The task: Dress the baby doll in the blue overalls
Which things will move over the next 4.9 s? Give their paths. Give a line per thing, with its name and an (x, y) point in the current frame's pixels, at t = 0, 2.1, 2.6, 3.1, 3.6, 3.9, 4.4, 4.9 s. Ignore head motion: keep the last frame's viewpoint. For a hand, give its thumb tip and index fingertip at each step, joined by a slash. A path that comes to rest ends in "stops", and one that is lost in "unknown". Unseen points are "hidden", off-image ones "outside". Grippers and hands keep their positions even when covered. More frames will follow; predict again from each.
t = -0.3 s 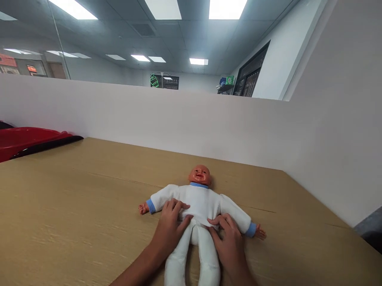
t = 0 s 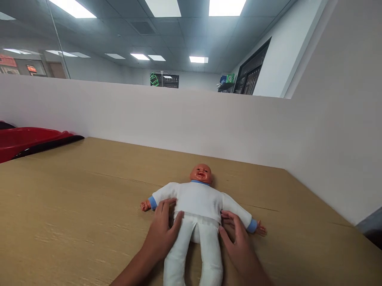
baby doll in white outfit: (197, 214) (214, 223) stops
blue overalls: hidden hidden outside outside outside outside outside (174, 280)

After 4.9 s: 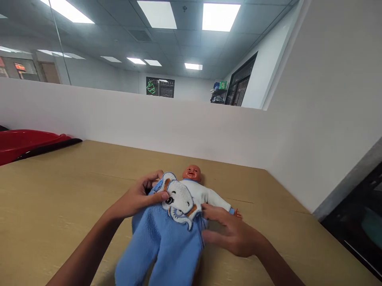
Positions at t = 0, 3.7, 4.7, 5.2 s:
baby doll in white outfit: (196, 195) (196, 195) (183, 203) (187, 197)
blue overalls: (168, 232) hidden (171, 255) (181, 230)

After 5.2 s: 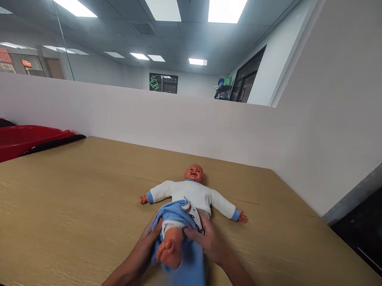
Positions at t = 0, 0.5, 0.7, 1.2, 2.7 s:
blue overalls: (184, 232) (181, 227) (180, 227) (184, 223) (201, 236)
right hand: (186, 231)/(182, 207) (191, 198)/(184, 197) (199, 192)/(188, 193) (188, 194)/(190, 194) (221, 257)/(221, 241)

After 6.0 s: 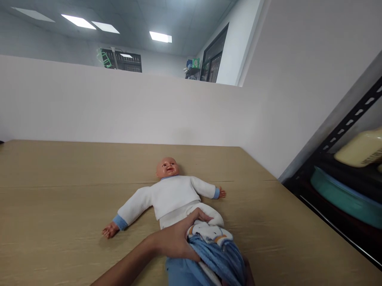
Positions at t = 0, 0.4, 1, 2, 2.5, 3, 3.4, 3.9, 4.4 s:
baby doll in white outfit: (179, 208) (179, 209) (179, 210) (180, 209) (180, 209) (175, 196) (172, 187) stops
blue overalls: (209, 256) (206, 253) (201, 250) (198, 246) (201, 245) (195, 233) (187, 225) (164, 221) (165, 216)
left hand: (204, 273)/(209, 223) (200, 271)/(204, 229) (203, 277)/(213, 224) (208, 262)/(214, 216) (209, 236)/(210, 227) (189, 212)/(190, 201) (182, 199)/(174, 199) (165, 190)/(155, 183) unknown

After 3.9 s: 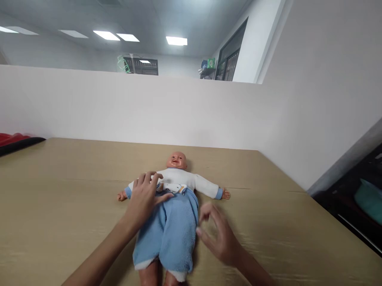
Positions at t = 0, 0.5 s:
right hand: (197, 231)/(199, 223) (188, 264)/(188, 266)

